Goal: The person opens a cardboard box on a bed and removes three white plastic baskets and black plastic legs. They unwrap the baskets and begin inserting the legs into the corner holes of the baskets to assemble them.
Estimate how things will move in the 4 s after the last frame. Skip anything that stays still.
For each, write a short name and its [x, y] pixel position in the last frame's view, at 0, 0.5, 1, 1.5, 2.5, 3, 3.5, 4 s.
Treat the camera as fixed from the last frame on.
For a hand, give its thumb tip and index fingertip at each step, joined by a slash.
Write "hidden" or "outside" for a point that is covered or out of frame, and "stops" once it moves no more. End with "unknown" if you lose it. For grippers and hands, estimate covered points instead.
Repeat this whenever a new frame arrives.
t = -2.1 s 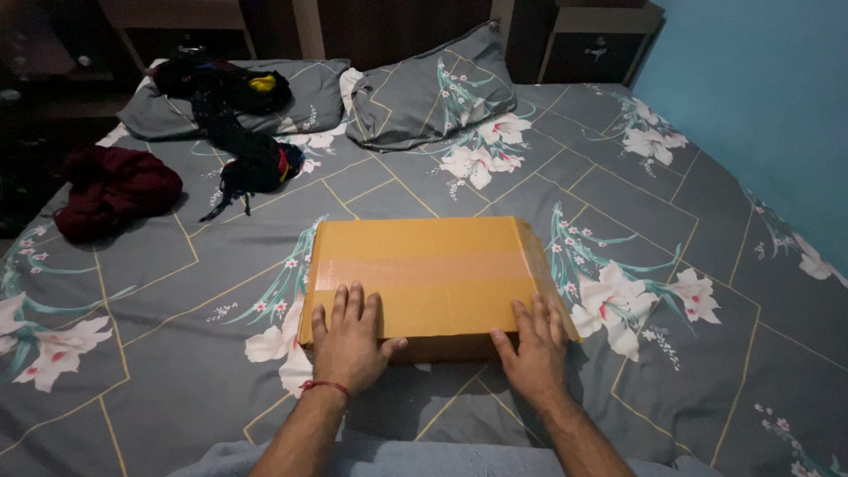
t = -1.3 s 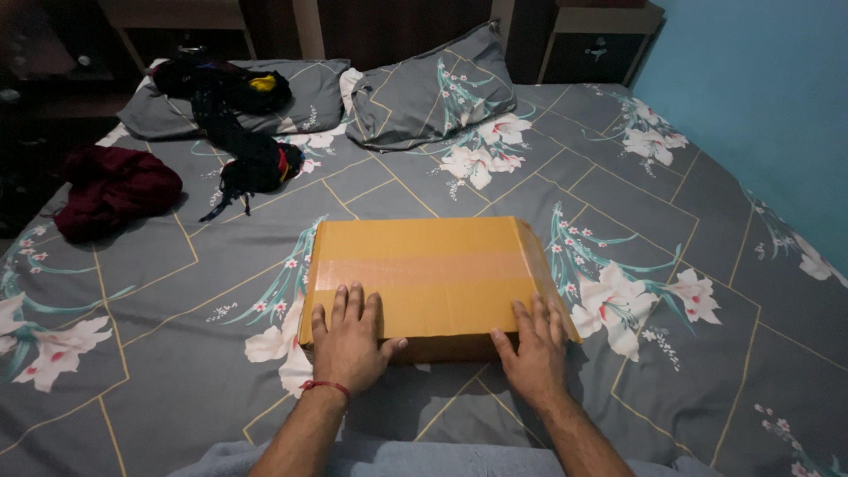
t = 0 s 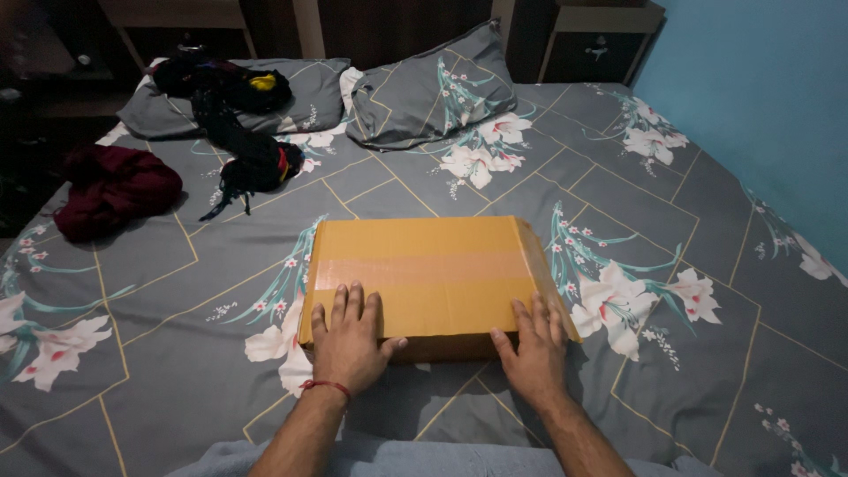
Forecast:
left hand: [404, 342]/[373, 294] [404, 341]/[372, 294] [404, 342]/[371, 294] [404, 342]/[371, 293] [409, 339]/[367, 295] [409, 339]/[347, 294] [368, 316]/[331, 297] [339, 317]/[276, 336]
right hand: [496, 332]/[518, 302] [497, 333]/[518, 302] [497, 333]/[518, 302] [497, 333]/[525, 304] [547, 319]/[554, 312] [545, 317]/[547, 309] [572, 313]/[557, 304] [562, 317]/[532, 324]

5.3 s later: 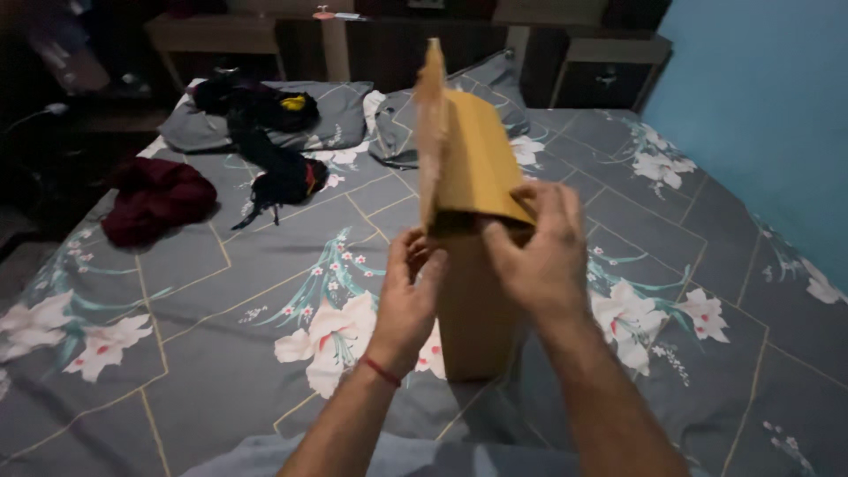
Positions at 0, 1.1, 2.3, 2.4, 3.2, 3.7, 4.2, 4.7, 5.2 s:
brown cardboard box: [470, 245] [498, 266] [488, 265] [490, 262] [483, 276] [488, 273] [495, 280] stops
left hand: [445, 251]/[429, 222] [441, 209]/[431, 196] [392, 227]/[386, 219] [397, 230]/[388, 224] [393, 234]/[380, 227] [422, 225]/[412, 191] [496, 231]/[426, 199] [495, 242]/[433, 204] [499, 254]/[437, 206]
right hand: [491, 220]/[521, 184] [566, 209]/[581, 177] [599, 212]/[649, 172] [575, 215]/[576, 167] [522, 266]/[488, 280] [475, 290]/[518, 197] [481, 294]/[557, 202] [459, 213]/[502, 200] [488, 194]/[502, 177]

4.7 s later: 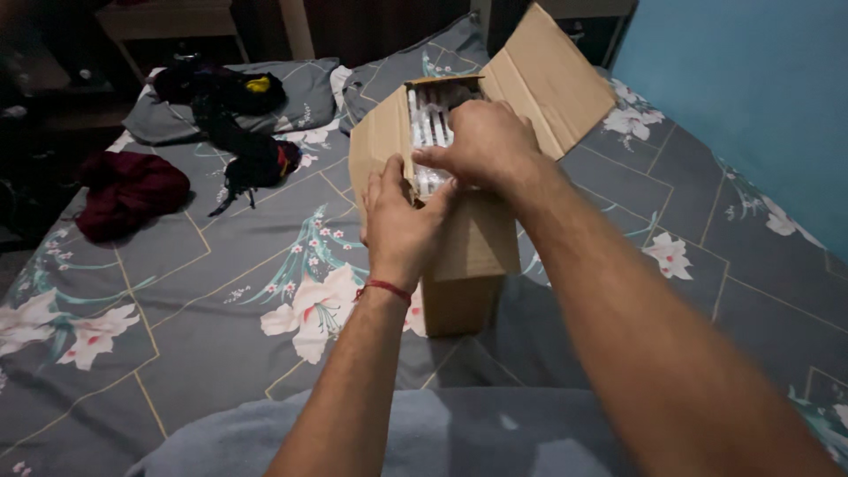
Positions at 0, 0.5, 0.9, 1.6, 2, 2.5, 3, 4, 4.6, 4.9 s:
brown cardboard box: [461, 219] [460, 225] [458, 223] [460, 221] [447, 216] [441, 215] [442, 216] [444, 214] [461, 226] [456, 228]
pair of black plastic legs: hidden hidden hidden hidden [502, 93] [644, 176] [599, 238] [539, 267] [534, 257] [534, 257]
stack of white plastic baskets: [428, 130] [428, 130] [428, 130] [428, 130] [428, 130] [428, 130] [428, 130] [428, 130] [428, 130] [422, 150]
clear plastic wrap: [425, 135] [425, 135] [425, 135] [425, 135] [425, 135] [425, 135] [425, 135] [425, 135] [425, 135] [420, 158]
left hand: [456, 186]/[394, 155] [461, 197]/[399, 157] [468, 194]/[399, 157] [459, 198]/[390, 162] [433, 191]/[375, 166] [413, 180]/[366, 161] [411, 180]/[366, 162] [417, 182]/[370, 160] [445, 194]/[386, 161] [452, 199]/[386, 165]
right hand: [419, 160]/[462, 146] [447, 139]/[461, 123] [459, 130]/[481, 108] [448, 148]/[464, 126] [489, 3]/[485, 34] [653, 137]/[563, 94] [636, 170]/[525, 143] [589, 239]/[597, 249] [433, 134]/[429, 122] [426, 124]/[424, 110]

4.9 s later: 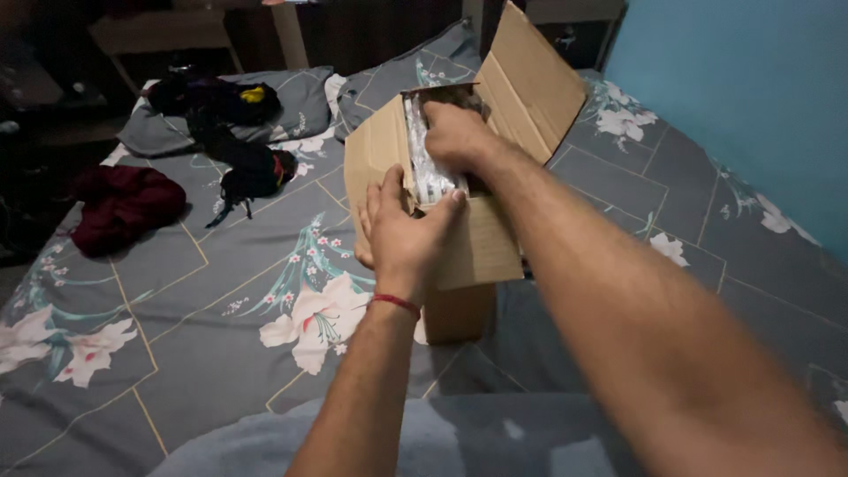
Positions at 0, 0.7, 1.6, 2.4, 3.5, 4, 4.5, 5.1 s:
brown cardboard box: [464, 232] [461, 227] [370, 225] [389, 264] [354, 261] stops
pair of black plastic legs: [538, 259] [538, 259] [538, 259] [538, 259] [529, 208] [561, 170] stops
stack of white plastic baskets: [429, 156] [450, 169] [458, 161] [488, 262] [458, 258] [456, 252] [454, 256] [461, 254]
clear plastic wrap: [429, 164] [434, 156] [457, 153] [490, 266] [460, 263] [457, 256] [455, 257] [471, 246]
left hand: [460, 204]/[394, 172] [429, 193]/[389, 185] [376, 171]/[384, 168] [438, 257]/[440, 261] [402, 265]/[403, 266] [407, 265]/[407, 268] [405, 265]/[406, 267] [400, 260]/[396, 266]
right hand: [431, 132]/[428, 118] [416, 141]/[452, 135] [449, 140]/[441, 145] [482, 268]/[474, 269] [522, 238]/[534, 226] [445, 257]/[440, 266] [443, 274]/[432, 277] [451, 256]/[441, 263]

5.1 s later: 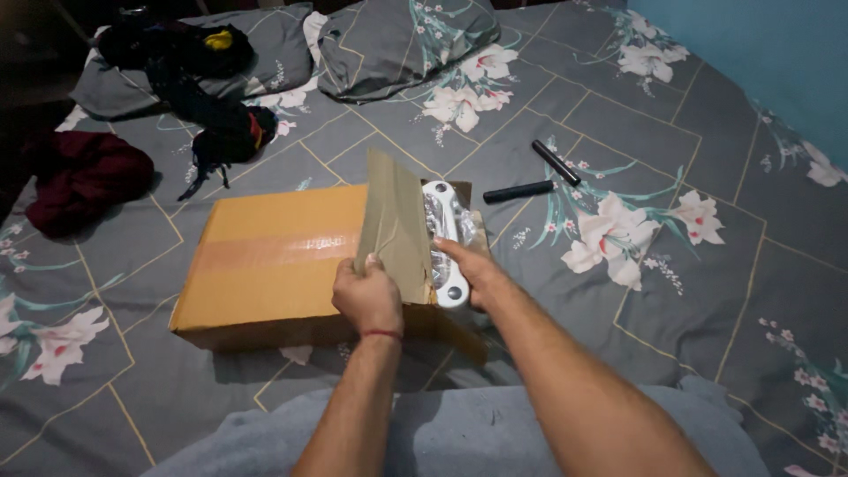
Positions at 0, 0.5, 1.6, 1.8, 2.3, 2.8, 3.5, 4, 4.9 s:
brown cardboard box: [310, 265] [316, 265] [294, 261] [250, 250] [191, 238] [134, 255] [152, 268] stops
stack of white plastic baskets: [445, 244] [457, 242] [492, 246] [474, 248] [467, 249] [467, 249] [459, 251] [435, 251] [436, 258]
clear plastic wrap: [457, 235] [467, 237] [474, 248] [451, 248] [440, 247] [445, 248] [443, 250] [425, 254] [426, 259]
left hand: [372, 257]/[368, 262] [376, 258]/[371, 267] [350, 258]/[344, 269] [296, 253]/[286, 262] [229, 235]/[214, 238] [153, 259]/[140, 254] [369, 264]/[342, 254] [327, 265]/[315, 269] [321, 260]/[317, 274]
right hand: [436, 243]/[426, 250] [461, 247]/[458, 254] [544, 243]/[536, 247] [547, 247]/[539, 253] [557, 260]/[549, 263] [556, 258]/[547, 259] [544, 259]/[536, 262] [536, 252]/[546, 256] [522, 279]/[521, 274]

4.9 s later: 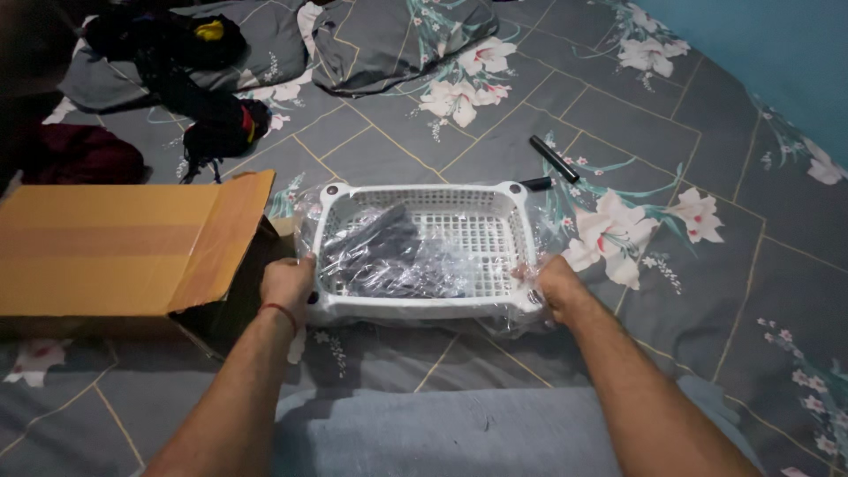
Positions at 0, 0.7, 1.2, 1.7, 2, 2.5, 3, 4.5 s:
stack of white plastic baskets: [424, 252] [451, 243] [456, 235] [455, 237] [460, 237] [462, 232] [456, 240] [440, 261]
clear plastic wrap: [413, 253] [332, 246] [335, 225] [311, 214] [331, 226] [310, 218] [324, 214] [367, 140]
clear bag of black legs: [388, 257] [388, 257] [388, 257] [388, 257] [388, 257] [388, 257] [388, 257] [443, 241]
left hand: [309, 254]/[305, 268] [235, 243]/[207, 269] [315, 264]/[302, 285] [223, 222]/[231, 221] [300, 238]/[317, 261] [261, 243]/[262, 239] [312, 231]/[304, 233] [420, 293]/[376, 227]
right hand: [512, 273]/[511, 269] [547, 268]/[538, 255] [552, 274]/[543, 256] [551, 277]/[543, 260] [553, 277]/[544, 261] [557, 276]/[548, 262] [553, 279]/[545, 266] [537, 277]/[533, 269]

